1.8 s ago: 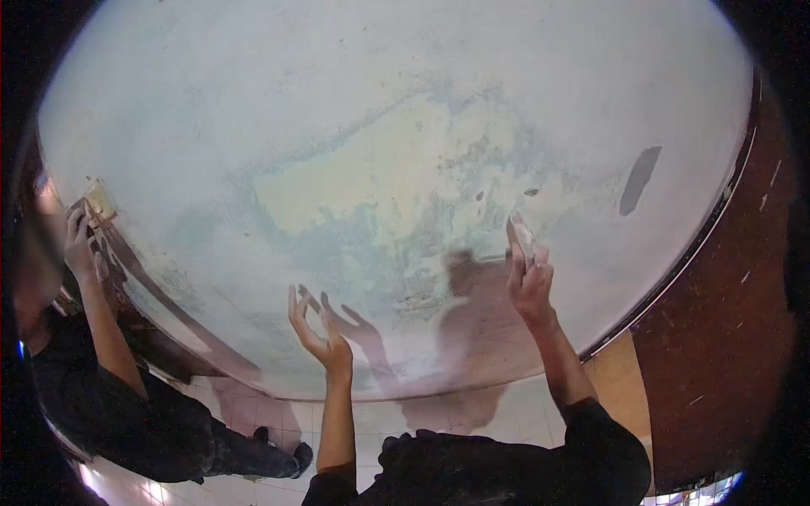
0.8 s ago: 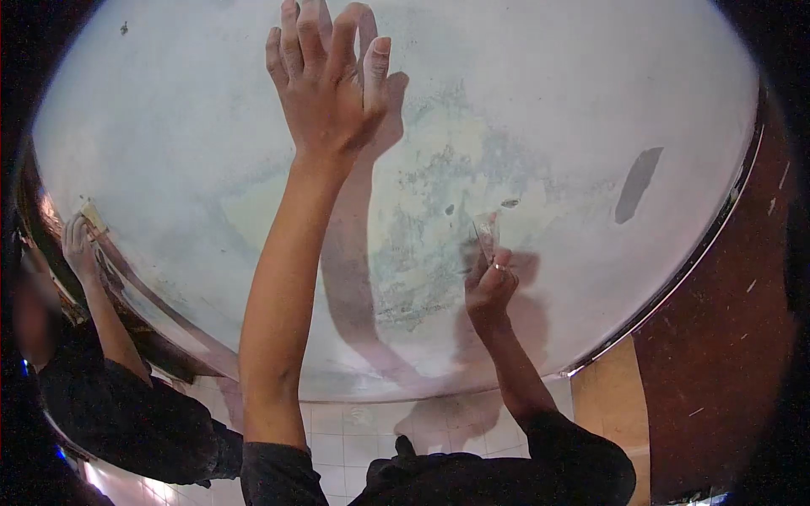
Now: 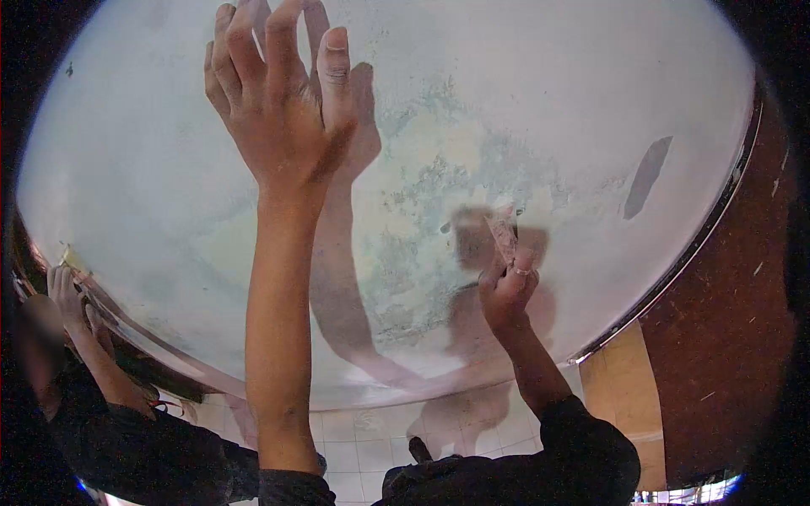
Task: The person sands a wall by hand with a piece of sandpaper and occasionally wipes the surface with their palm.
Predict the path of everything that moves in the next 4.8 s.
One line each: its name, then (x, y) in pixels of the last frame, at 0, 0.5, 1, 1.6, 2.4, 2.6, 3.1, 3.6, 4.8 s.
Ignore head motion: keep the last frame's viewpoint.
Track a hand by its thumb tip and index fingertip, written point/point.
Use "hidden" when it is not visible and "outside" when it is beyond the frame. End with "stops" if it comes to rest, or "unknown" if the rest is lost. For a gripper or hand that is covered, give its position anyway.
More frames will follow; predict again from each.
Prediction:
piece of sandpaper: (504, 235) (489, 263) (493, 254) (493, 267) (498, 240) (494, 251) (500, 263) (505, 254) (501, 246)
left hand: (340, 31)/outside (340, 26)/outside (334, 25)/outside (319, 30)/(280, 4) (333, 34)/outside (329, 42)/(291, 6) (326, 49)/(296, 12) (327, 48)/(297, 13) (327, 56)/(294, 20)
right hand: (492, 261)/(503, 253) (483, 283)/(491, 281) (482, 274)/(494, 274) (478, 276)/(487, 270) (491, 261)/(498, 254) (486, 266)/(497, 253) (491, 280)/(494, 261) (498, 274)/(504, 248) (492, 264)/(497, 233)

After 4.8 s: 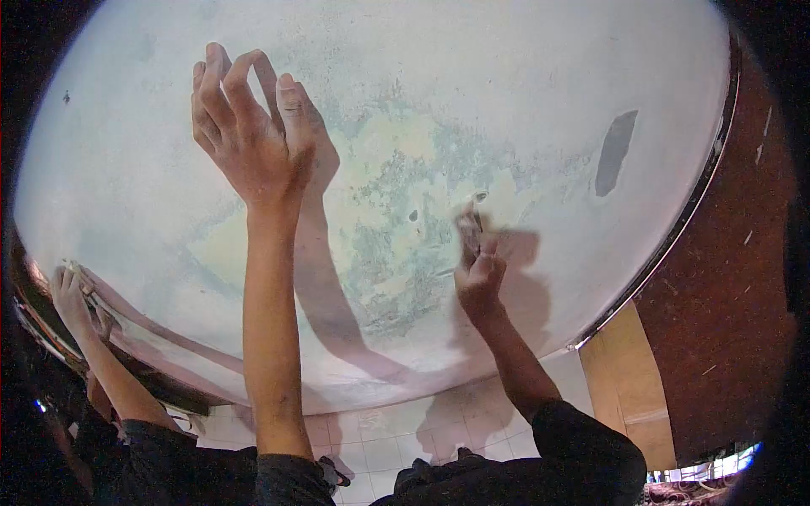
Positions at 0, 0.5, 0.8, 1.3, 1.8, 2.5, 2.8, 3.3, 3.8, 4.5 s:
piece of sandpaper: (471, 231) (468, 238) (468, 246) (466, 219) (468, 243) (463, 285) (501, 428) (518, 476) (437, 416) (498, 391)
left hand: (289, 79)/(259, 52) (288, 77)/(257, 49) (289, 78)/(256, 49) (290, 79)/(256, 52) (294, 81)/(259, 53) (287, 87)/(258, 58) (424, 252)/(421, 215) (391, 457)/(389, 449) (402, 421)/(409, 417) (484, 396)/(485, 393)
right hand: (465, 249)/(465, 219) (459, 258)/(468, 230) (461, 272)/(470, 244) (466, 248)/(473, 215) (465, 257)/(467, 231) (460, 303)/(464, 283) (497, 436)/(493, 418) (511, 476)/(515, 471) (444, 427)/(440, 413) (497, 397)/(497, 383)

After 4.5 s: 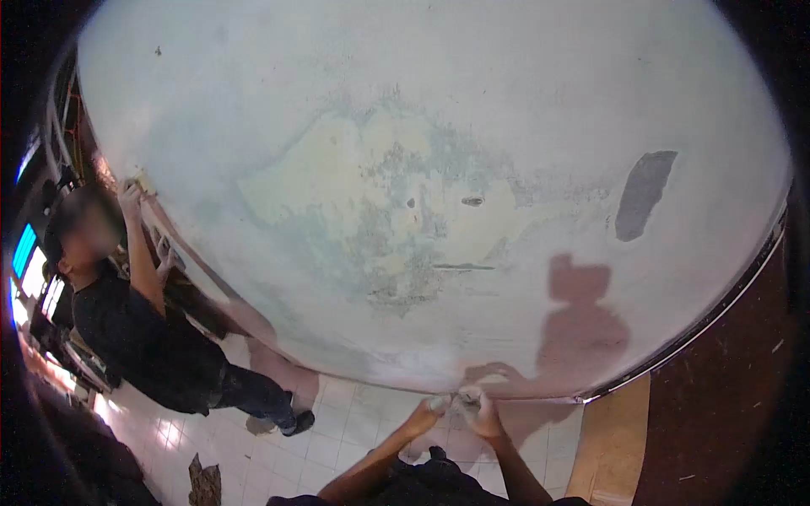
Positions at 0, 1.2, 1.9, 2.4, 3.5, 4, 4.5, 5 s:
piece of sandpaper: (464, 402) (434, 223) (423, 215) (435, 228) (414, 348) (419, 336) (399, 329) (450, 314)
left hand: (448, 400)/(453, 399) (474, 242)/(441, 208) (463, 230)/(431, 199) (467, 252)/(443, 221) (390, 343)/(406, 329) (396, 340)/(407, 322) (385, 327)/(397, 311) (379, 314)/(397, 295)
right hand: (461, 407)/(467, 394) (580, 259)/(586, 264) (573, 264)/(578, 268) (532, 303)/(540, 302) (459, 348)/(457, 334) (431, 339)/(436, 331) (403, 334)/(407, 314) (446, 315)/(451, 300)

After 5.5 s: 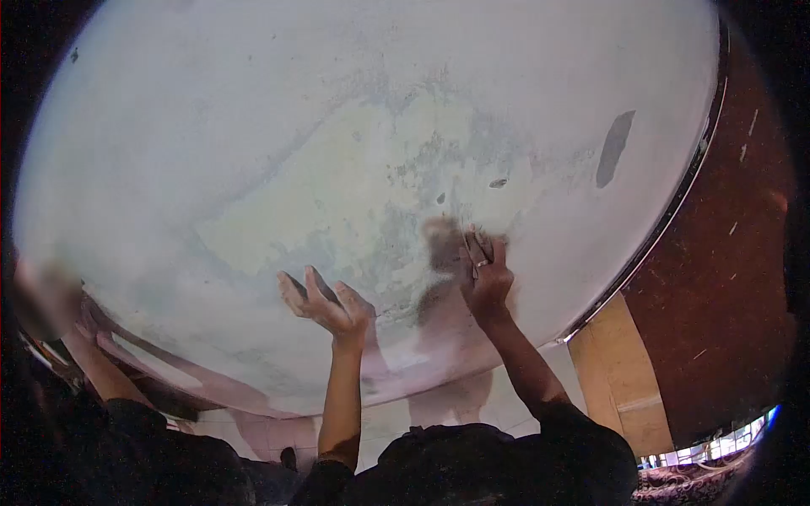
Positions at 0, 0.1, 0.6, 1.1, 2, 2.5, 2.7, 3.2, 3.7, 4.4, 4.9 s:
piece of sandpaper: (478, 249) (477, 245) (476, 229) (479, 213) (475, 245) (472, 220) (475, 219) (482, 163) (469, 190) (472, 330) (493, 386)
left hand: (340, 288)/(308, 270) (344, 282)/(314, 265) (346, 283)/(320, 266) (350, 282)/(320, 266) (346, 285)/(322, 267) (347, 284)/(323, 268) (344, 286)/(322, 269) (345, 284)/(321, 269) (347, 286)/(321, 270) (445, 349)/(438, 336) (483, 383)/(487, 384)
right hand: (463, 251)/(467, 230) (464, 248)/(468, 225) (469, 239)/(471, 219) (470, 232)/(472, 208) (469, 245)/(469, 226) (466, 232)/(468, 206) (471, 227)/(474, 203) (475, 177)/(479, 153) (467, 199)/(472, 173) (477, 346)/(480, 335) (499, 386)/(493, 374)

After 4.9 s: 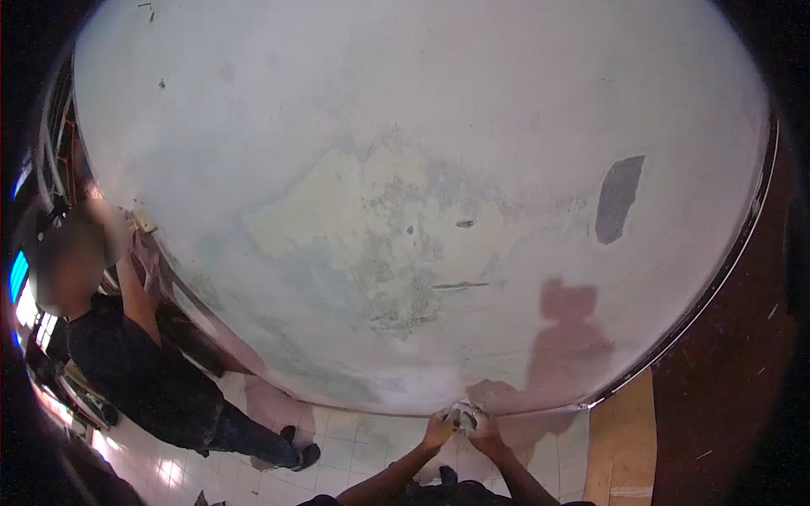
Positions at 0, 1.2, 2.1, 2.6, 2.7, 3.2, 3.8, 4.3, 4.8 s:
piece of sandpaper: (462, 419) (502, 277) (446, 201) (447, 219) (449, 213) (445, 213) (444, 189) (439, 204) (439, 234)
left hand: (456, 413)/(461, 416) (301, 151)/(295, 135) (306, 165)/(297, 142) (307, 163)/(293, 140) (307, 162)/(292, 138) (308, 162)/(293, 139) (306, 161)/(293, 138) (304, 163)/(293, 142) (300, 161)/(291, 144)
right hand: (464, 419)/(463, 406) (477, 272)/(487, 273) (440, 184)/(461, 199) (442, 195)/(461, 210) (441, 191)/(464, 207) (435, 199)/(468, 210) (437, 181)/(464, 193) (429, 192)/(459, 202) (428, 225)/(457, 227)

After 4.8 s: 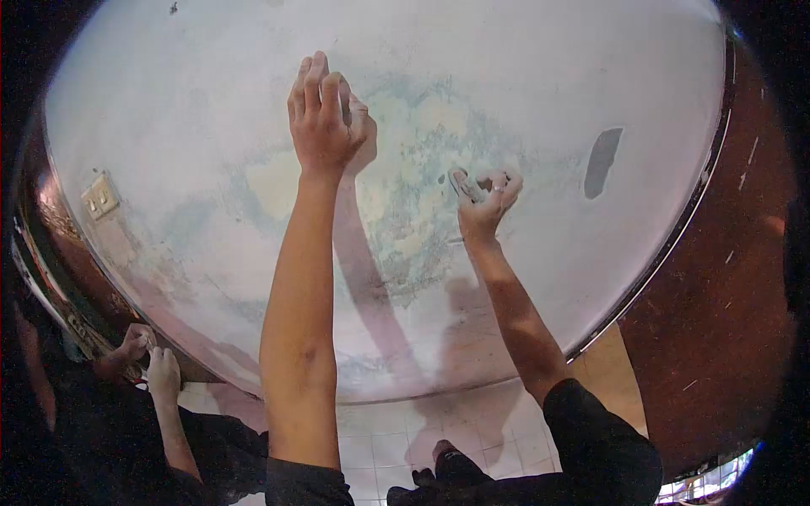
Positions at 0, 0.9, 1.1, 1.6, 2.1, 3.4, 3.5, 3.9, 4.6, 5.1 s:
piece of sandpaper: (466, 185) (479, 159) (472, 162) (471, 173) (479, 178) (477, 167) (478, 149) (480, 168) (479, 160) (477, 170)
left hand: (347, 97)/(343, 77) (333, 86)/(314, 70) (334, 84)/(313, 70) (328, 87)/(314, 71) (326, 87)/(313, 71) (326, 88)/(314, 69) (324, 91)/(313, 71) (323, 92)/(312, 71) (322, 93)/(311, 71) (326, 85)/(312, 70)
right hand: (455, 176)/(483, 178) (472, 147)/(489, 148) (462, 149)/(483, 155) (462, 158)/(484, 168) (473, 162)/(493, 182) (471, 149)/(491, 166) (471, 140)/(493, 157) (474, 156)/(493, 170) (469, 148)/(488, 165) (472, 152)/(489, 172)

